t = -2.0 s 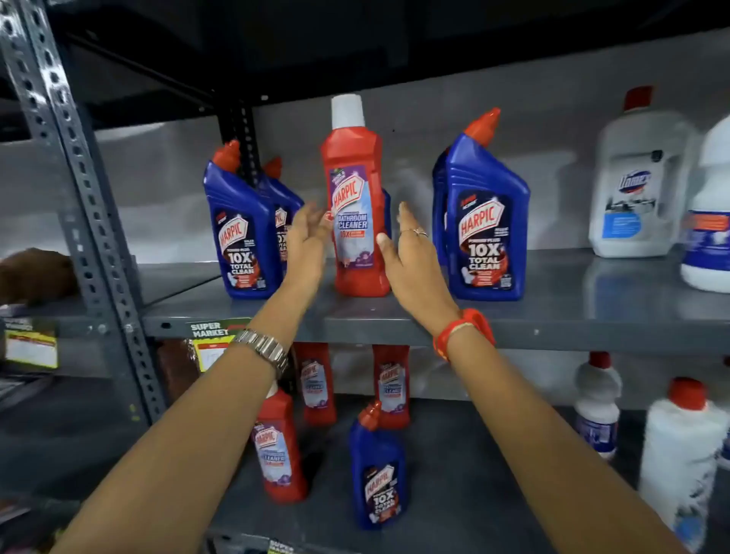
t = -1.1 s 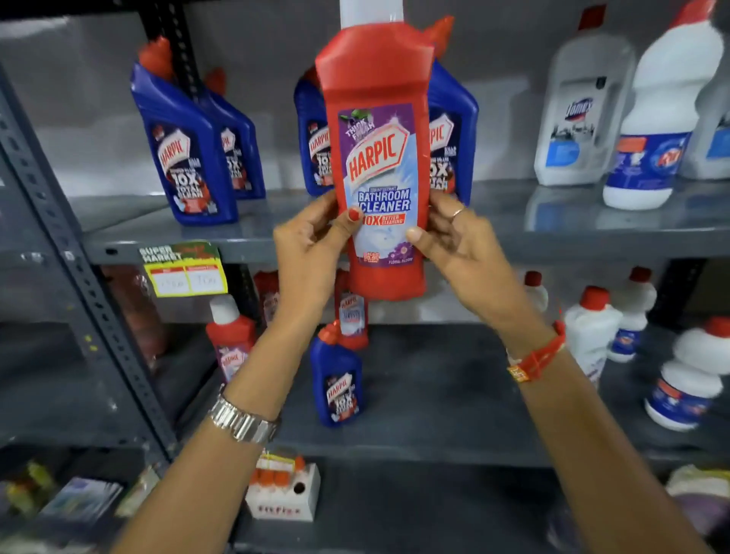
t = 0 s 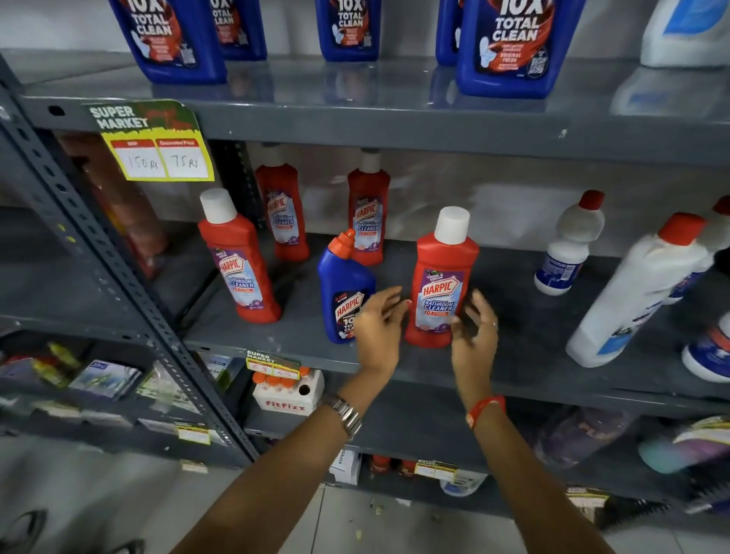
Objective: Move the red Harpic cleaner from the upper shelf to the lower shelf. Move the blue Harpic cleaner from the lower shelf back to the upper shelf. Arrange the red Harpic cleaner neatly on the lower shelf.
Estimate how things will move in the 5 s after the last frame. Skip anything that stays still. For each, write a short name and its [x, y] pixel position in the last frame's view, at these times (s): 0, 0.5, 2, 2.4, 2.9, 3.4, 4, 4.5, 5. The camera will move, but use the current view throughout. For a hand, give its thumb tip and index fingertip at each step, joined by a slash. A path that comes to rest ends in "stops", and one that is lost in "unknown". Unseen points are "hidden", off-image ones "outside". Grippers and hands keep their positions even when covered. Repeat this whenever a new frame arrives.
red Harpic bathroom cleaner bottle: [440, 283] [438, 289] [438, 289] [438, 289] [439, 287] [366, 281] [360, 286] stops
blue Harpic toilet cleaner bottle: [344, 291] [346, 291] outside outside stops
left hand: [402, 305]/[398, 291] [335, 313]/[330, 300] outside [370, 216]/[375, 199] [433, 286]/[429, 271] [358, 281]/[356, 263] [311, 266]/[297, 249] [586, 297]/[581, 272] [659, 308]/[631, 281]
right hand: [450, 321]/[467, 296] [363, 313]/[370, 289] outside [498, 205]/[515, 175] [442, 311]/[452, 295] [374, 302]/[383, 287] [380, 313]/[398, 283] [687, 324]/[688, 305] [651, 310]/[641, 305]

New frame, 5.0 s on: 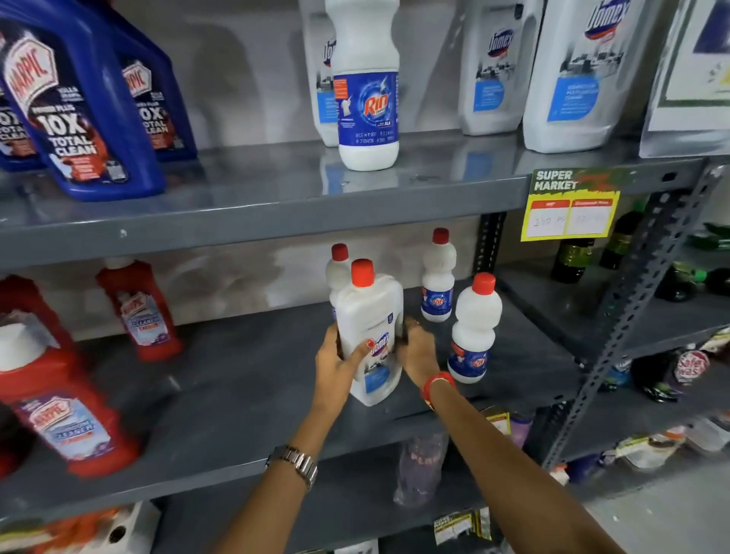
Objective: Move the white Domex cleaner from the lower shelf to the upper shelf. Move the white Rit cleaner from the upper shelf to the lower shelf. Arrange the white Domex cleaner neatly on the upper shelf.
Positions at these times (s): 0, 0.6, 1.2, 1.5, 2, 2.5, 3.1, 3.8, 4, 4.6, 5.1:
large white Domex cleaner bottle: [371, 335] [341, 247] [210, 1] [228, 32] [224, 41] [224, 41] [224, 41] [224, 41] [224, 41] [224, 41] [251, 24]
white Rit bottle with red cap and blue label: [365, 74] [365, 74] [365, 74] [365, 74] [368, 47] [398, 30] [386, 297] [320, 360] stops
left hand: [374, 342]/[357, 322] [308, 250]/[314, 211] outside outside outside outside [421, 311]/[374, 251] [332, 363]/[303, 336] [319, 346]/[273, 320] [170, 60]/[134, 27] [222, 82]/[213, 76]
right hand: [400, 338]/[395, 335] [399, 271]/[409, 244] [280, 46]/[290, 42] [293, 78]/[302, 50] [342, 146]/[385, 99] [372, 146]/[427, 78] [346, 382]/[376, 322] [315, 414]/[334, 368] [330, 386]/[341, 347] [322, 117]/[322, 77] [321, 98]/[323, 93]

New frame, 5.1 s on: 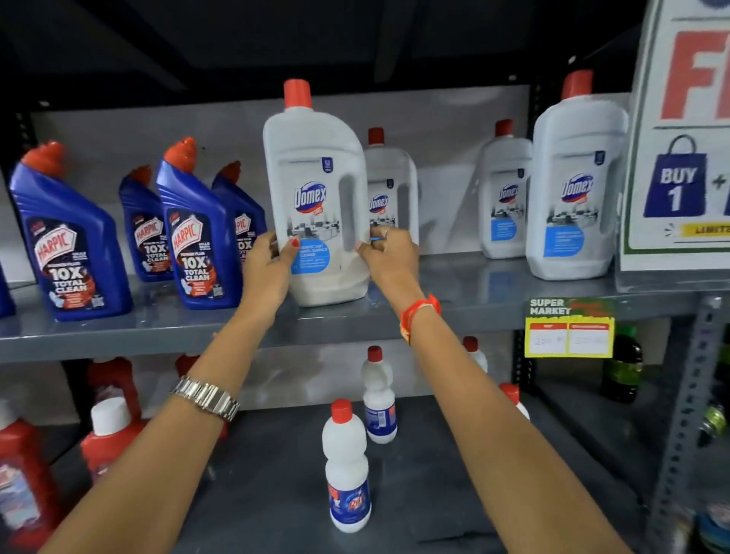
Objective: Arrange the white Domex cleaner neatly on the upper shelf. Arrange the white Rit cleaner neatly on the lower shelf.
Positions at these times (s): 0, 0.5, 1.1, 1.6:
large white Domex cleaner bottle: [317, 202] [395, 196] [398, 222] [398, 222]
left hand: [294, 238]/[289, 232] [372, 231]/[365, 227] [340, 402]/[315, 378] [356, 468]/[342, 453]
right hand: [359, 245]/[361, 240] [434, 239]/[436, 231] [400, 431]/[412, 395] [345, 512]/[364, 479]

